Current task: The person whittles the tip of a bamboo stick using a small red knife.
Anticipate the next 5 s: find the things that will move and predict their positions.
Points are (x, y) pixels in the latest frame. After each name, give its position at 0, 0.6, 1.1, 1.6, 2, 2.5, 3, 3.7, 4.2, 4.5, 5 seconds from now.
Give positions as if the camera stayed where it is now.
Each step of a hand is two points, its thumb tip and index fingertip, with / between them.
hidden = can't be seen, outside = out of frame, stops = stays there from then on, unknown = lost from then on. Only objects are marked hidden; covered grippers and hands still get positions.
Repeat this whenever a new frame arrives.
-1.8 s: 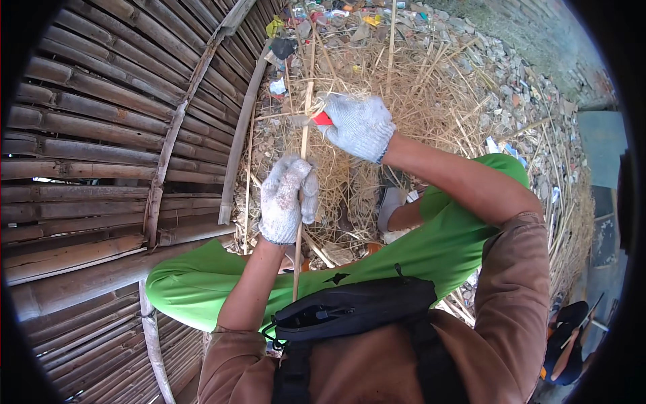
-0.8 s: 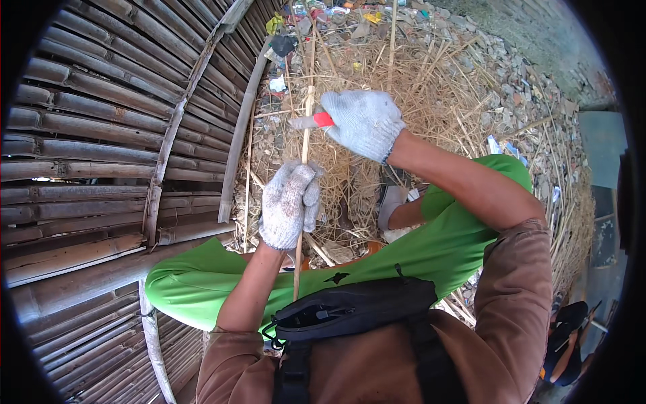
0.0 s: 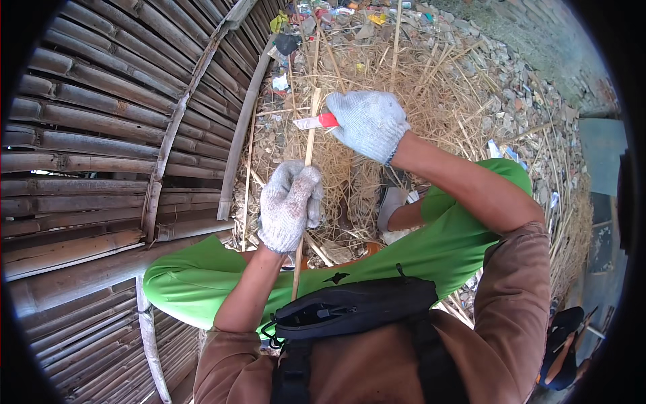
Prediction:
small red knife: (327, 120) (417, 26) (325, 129) (357, 79) (354, 66) (322, 132) (330, 110) (325, 123) (361, 60) (318, 144) (336, 103)
right hand: (332, 128)/(340, 115) (397, 34)/(407, 36) (332, 132)/(341, 121) (357, 82)/(368, 78) (352, 77)/(367, 74) (324, 129)/(336, 117) (332, 115)/(343, 104) (327, 123)/(338, 116) (357, 70)/(371, 66) (325, 140)/(334, 131) (336, 107)/(349, 97)

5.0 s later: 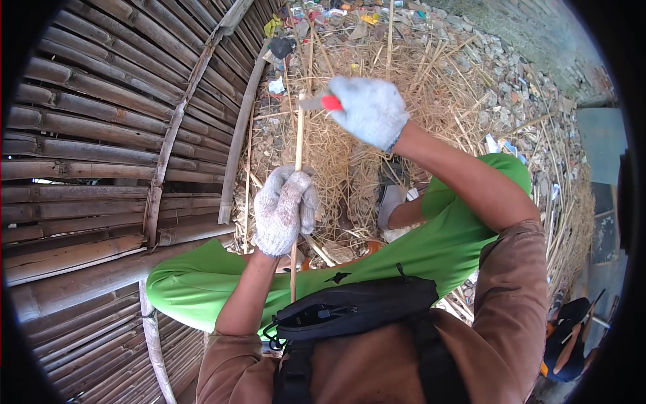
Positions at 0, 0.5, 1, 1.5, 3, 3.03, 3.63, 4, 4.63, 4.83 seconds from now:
small red knife: (330, 103) (363, 52) (337, 76) (334, 78) (314, 137) (314, 126) (340, 69) (314, 137) (313, 105) (319, 108)
left hand: (301, 176)/(308, 174) (307, 182)/(315, 183) (306, 178)/(310, 183) (309, 182)/(310, 187) (299, 176)/(307, 174) (299, 177)/(307, 175) (305, 180)/(310, 179) (298, 174)/(306, 175) stops
right hand: (330, 107)/(342, 97) (355, 63)/(369, 59) (343, 85)/(352, 74) (338, 91)/(351, 86) (322, 121)/(331, 113) (324, 116)/(333, 109) (340, 83)/(354, 78) (320, 132)/(328, 120) (322, 107)/(334, 97) (320, 111)/(333, 101)

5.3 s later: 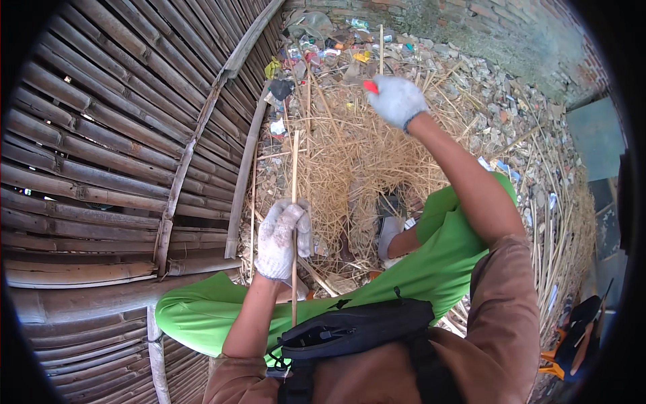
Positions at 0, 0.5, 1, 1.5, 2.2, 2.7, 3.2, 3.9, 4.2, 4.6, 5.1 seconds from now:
thin bamboo stick: (294, 199) (304, 203) (295, 201) (294, 196) (306, 200) (301, 204) stops
small red knife: (370, 87) (323, 140) (352, 105) (315, 136) (322, 135) (332, 128) (373, 77) (341, 106) (334, 109) (323, 146) (333, 128)
left hand: (300, 207)/(306, 205) (306, 211)/(311, 205) (301, 210)/(304, 206) (301, 205)/(310, 209) (308, 209)/(316, 215) (303, 213)/(314, 220) (307, 215)/(316, 217) (308, 215)/(318, 214) (311, 219)/(318, 219) (307, 215)/(319, 222) (309, 215)/(318, 215)
right hand: (368, 92)/(378, 93) (326, 149)/(335, 140) (348, 113)/(359, 108) (325, 127)/(337, 120) (329, 136)/(338, 128) (334, 130)/(344, 122) (366, 86)/(377, 84) (337, 112)/(350, 108) (339, 116)/(350, 111) (326, 145)/(337, 137) (331, 131)/(344, 123)

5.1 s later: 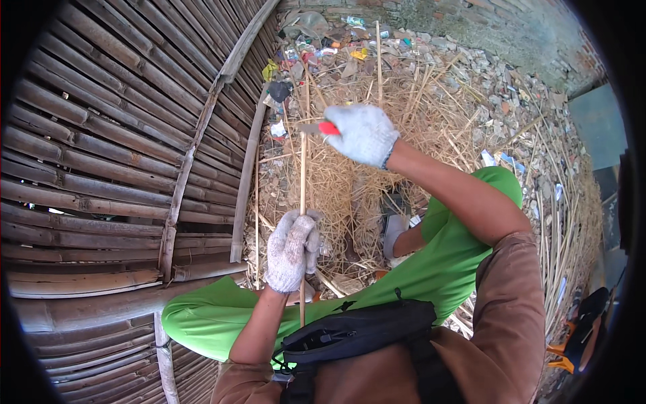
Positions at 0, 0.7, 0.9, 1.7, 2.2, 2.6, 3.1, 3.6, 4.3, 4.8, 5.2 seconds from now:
small red knife: (328, 128) (363, 76) (325, 135) (321, 142) (329, 131) (363, 78) (335, 107) (318, 145) (319, 147) (360, 81) (314, 140)
right hand: (327, 131)/(339, 122) (358, 84)/(369, 82) (326, 137)/(338, 128) (323, 145)/(334, 137) (330, 134)/(340, 125) (356, 86)/(369, 84) (339, 115)/(349, 109) (319, 151)/(327, 139) (324, 146)/(334, 137) (356, 87)/(369, 86) (323, 138)/(333, 129)

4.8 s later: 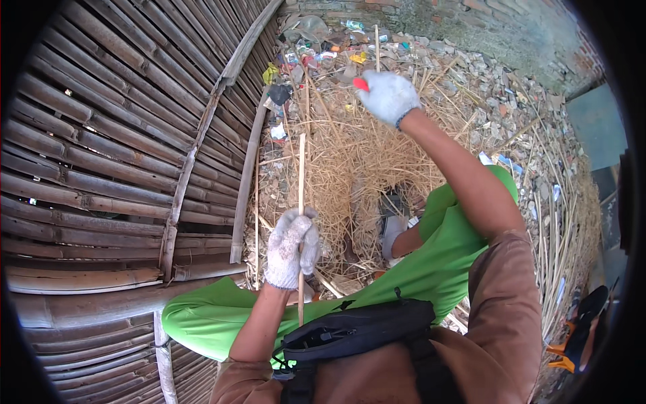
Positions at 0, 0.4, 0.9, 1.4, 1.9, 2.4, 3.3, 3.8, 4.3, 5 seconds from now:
thin bamboo stick: (301, 210) (299, 209) (299, 211) (303, 206) (306, 208) (315, 216) (301, 207) stops
small red knife: (360, 84) (316, 141) (313, 152) (316, 160) (315, 160) (362, 74) (315, 153) (356, 75) (343, 98) (332, 115)
right hand: (357, 90)/(369, 89) (324, 139)/(334, 131) (319, 148)/(330, 139) (318, 159)/(328, 152) (320, 156)/(329, 147) (353, 82)/(364, 83) (318, 154)/(326, 143) (353, 83)/(363, 83) (339, 108)/(350, 103) (332, 118)/(344, 112)

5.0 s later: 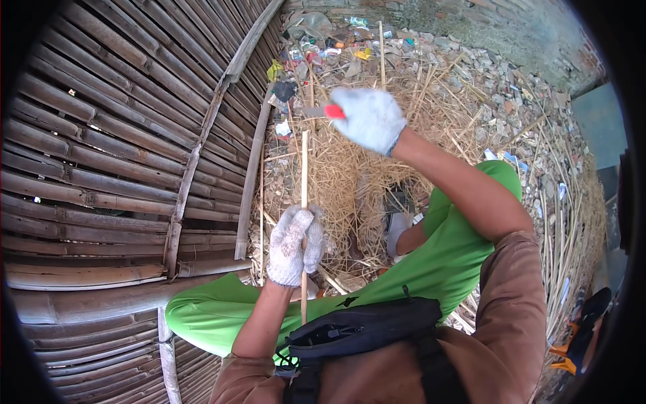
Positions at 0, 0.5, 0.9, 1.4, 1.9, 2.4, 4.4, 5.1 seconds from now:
thin bamboo stick: (305, 205) (302, 205) (311, 208) (309, 211) (311, 213) (306, 214) (347, 227) (314, 189)
small red knife: (334, 111) (341, 93) (352, 84) (340, 95) (336, 100) (344, 90) (394, 48) (340, 103)
left hand: (306, 213)/(319, 215) (305, 211)/(318, 215) (310, 214)/(319, 217) (306, 217)/(322, 220) (311, 220)/(323, 223) (303, 219)/(320, 223) (444, 176)/(424, 124) (313, 194)/(323, 192)
right hand: (334, 114)/(346, 108) (342, 100)/(353, 94) (345, 96)/(357, 92) (337, 105)/(349, 100) (339, 108)/(350, 102) (342, 100)/(355, 95) (374, 52)/(384, 71) (333, 113)/(345, 104)

